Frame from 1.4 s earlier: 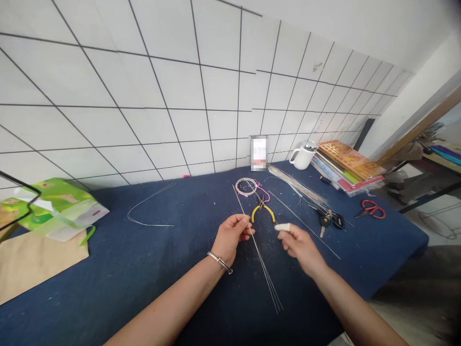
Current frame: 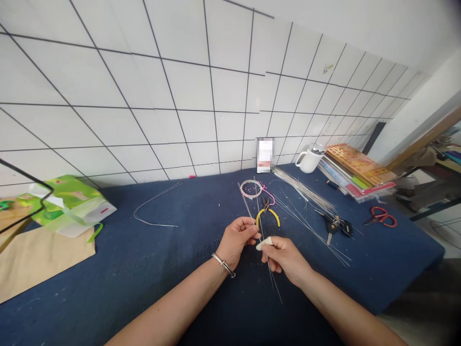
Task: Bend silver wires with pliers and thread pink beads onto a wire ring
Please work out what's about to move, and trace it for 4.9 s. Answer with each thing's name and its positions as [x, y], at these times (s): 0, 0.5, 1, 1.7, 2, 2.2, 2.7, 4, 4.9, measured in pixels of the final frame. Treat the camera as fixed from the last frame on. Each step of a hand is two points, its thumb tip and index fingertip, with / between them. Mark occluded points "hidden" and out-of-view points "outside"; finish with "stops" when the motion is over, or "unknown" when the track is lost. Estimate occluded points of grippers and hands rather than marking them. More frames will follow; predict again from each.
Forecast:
small bunch of silver wires: [260, 239] [258, 243] [266, 246] [265, 245] [263, 245] [263, 246] [263, 245] [269, 205] [237, 210]
left hand: [258, 227]/[256, 223] [258, 227]/[256, 223] [263, 233]/[260, 231] [264, 234]/[264, 231] [260, 229]/[259, 228] [260, 229]/[259, 229] [261, 231]/[260, 230] [258, 232]/[262, 232] [230, 216]/[239, 211]
right hand: [263, 246]/[263, 255] [297, 236]/[300, 244] [270, 252]/[272, 262] [266, 255]/[270, 264] [284, 246]/[284, 249] [317, 233]/[313, 229] [320, 231]/[316, 228] [247, 240]/[244, 244] [254, 217]/[246, 211]

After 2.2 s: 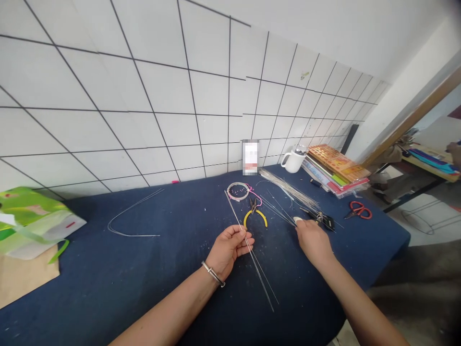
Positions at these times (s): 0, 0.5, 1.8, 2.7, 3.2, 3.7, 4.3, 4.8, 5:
small bunch of silver wires: [249, 247] [249, 246] [253, 206] [221, 213] [223, 217] [225, 210] [236, 208] [234, 211] [234, 212]
left hand: [246, 231]/[246, 230] [247, 232]/[246, 231] [242, 233]/[246, 233] [214, 220]/[223, 214] [219, 222]/[226, 216] [207, 218]/[218, 209] [233, 212]/[241, 213] [232, 216]/[237, 219] [227, 215]/[231, 220]
right hand: [301, 229]/[298, 226] [304, 227]/[300, 225] [232, 242]/[230, 247] [238, 219]/[230, 213] [232, 216]/[233, 221] [242, 211]/[243, 217] [243, 200]/[241, 205] [239, 207]/[237, 212] [238, 212]/[239, 217]

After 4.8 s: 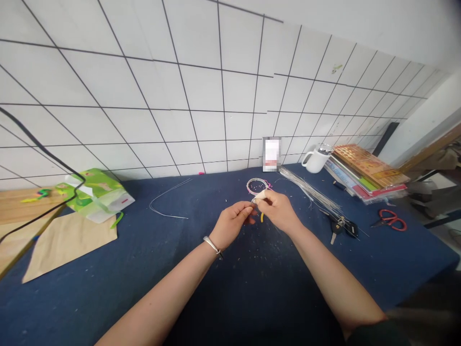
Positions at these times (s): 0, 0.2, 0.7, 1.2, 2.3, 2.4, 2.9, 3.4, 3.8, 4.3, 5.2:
small bunch of silver wires: [255, 204] [254, 205] [249, 209] [248, 206] [256, 212] [256, 213] [260, 219] [262, 225] [260, 219] [257, 217] [262, 215]
left hand: [253, 208]/[257, 211] [249, 206]/[252, 212] [244, 213]/[247, 211] [245, 208]/[246, 208] [256, 212]/[258, 220] [257, 213]/[259, 221] [260, 216]/[263, 224] [260, 218]/[263, 228] [257, 218]/[258, 229] stops
right hand: [260, 200]/[258, 205] [259, 205]/[259, 210] [254, 213]/[256, 216] [256, 208]/[259, 217] [261, 201]/[260, 209] [261, 200]/[260, 210] [261, 206]/[259, 210] [264, 207]/[261, 209] [262, 206]/[260, 209] [260, 207]/[251, 204] [265, 208]/[260, 204]

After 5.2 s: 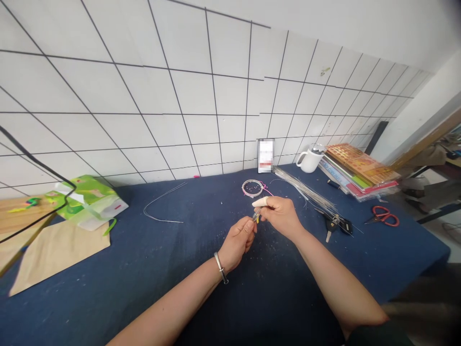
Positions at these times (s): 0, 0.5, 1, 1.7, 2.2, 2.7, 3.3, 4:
small bunch of silver wires: [256, 216] [255, 219] [255, 220] [249, 219] [253, 218] [253, 219] [218, 213] [219, 213]
left hand: [251, 221]/[254, 232] [251, 221]/[253, 235] [254, 224]/[254, 235] [252, 222]/[255, 230] [254, 224]/[255, 230] [254, 224]/[255, 230] [219, 201]/[222, 207] [215, 201]/[220, 205]
right hand: [258, 209]/[254, 206] [262, 215]/[249, 209] [258, 215]/[251, 212] [252, 211]/[249, 210] [259, 210]/[250, 210] [257, 209]/[250, 212] [269, 196]/[263, 197] [230, 230]/[233, 244]

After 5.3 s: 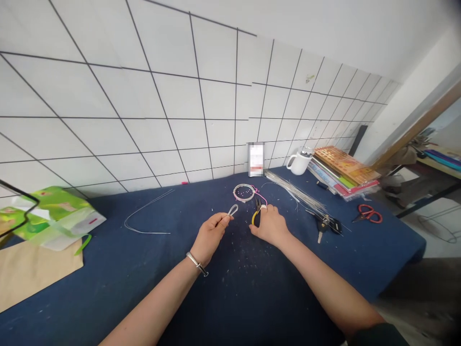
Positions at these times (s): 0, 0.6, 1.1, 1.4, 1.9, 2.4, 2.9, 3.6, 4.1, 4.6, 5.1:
yellow-handled pliers: [257, 213] [273, 213] [259, 232] [254, 240] [258, 243] [261, 240] [265, 239] [263, 236] [260, 239] stops
small bunch of silver wires: hidden [237, 217] [242, 221] [243, 220] [246, 223] [252, 231] [253, 233] [253, 232] [252, 228] [248, 226] [247, 225]
right hand: [252, 227]/[263, 212] [279, 215]/[272, 213] [275, 223]/[255, 226] [264, 247]/[250, 243] [261, 243]/[250, 245] [265, 239]/[255, 241] [268, 237]/[261, 246] [265, 239]/[260, 246] [265, 236]/[255, 244] [264, 239]/[255, 248] [263, 240]/[256, 250]

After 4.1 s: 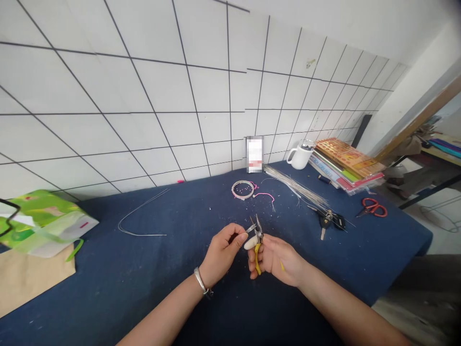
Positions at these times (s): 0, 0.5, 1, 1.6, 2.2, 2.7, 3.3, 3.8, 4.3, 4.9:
yellow-handled pliers: [259, 241] [259, 244] [259, 244] [259, 242] [260, 242] [258, 243] [259, 243] [260, 242] [258, 232] [255, 225]
small bunch of silver wires: [250, 229] [246, 226] stops
left hand: [245, 234]/[245, 240] [242, 230]/[245, 237] [239, 228]/[243, 233] stops
right hand: [264, 237]/[253, 246] [263, 241]/[254, 251] [263, 242]/[255, 252] [263, 241]/[255, 252] [262, 241]/[256, 252] [262, 241]/[256, 252] [262, 242]/[257, 254] [264, 240]/[256, 250] [265, 224]/[252, 236] [259, 226]/[256, 239]

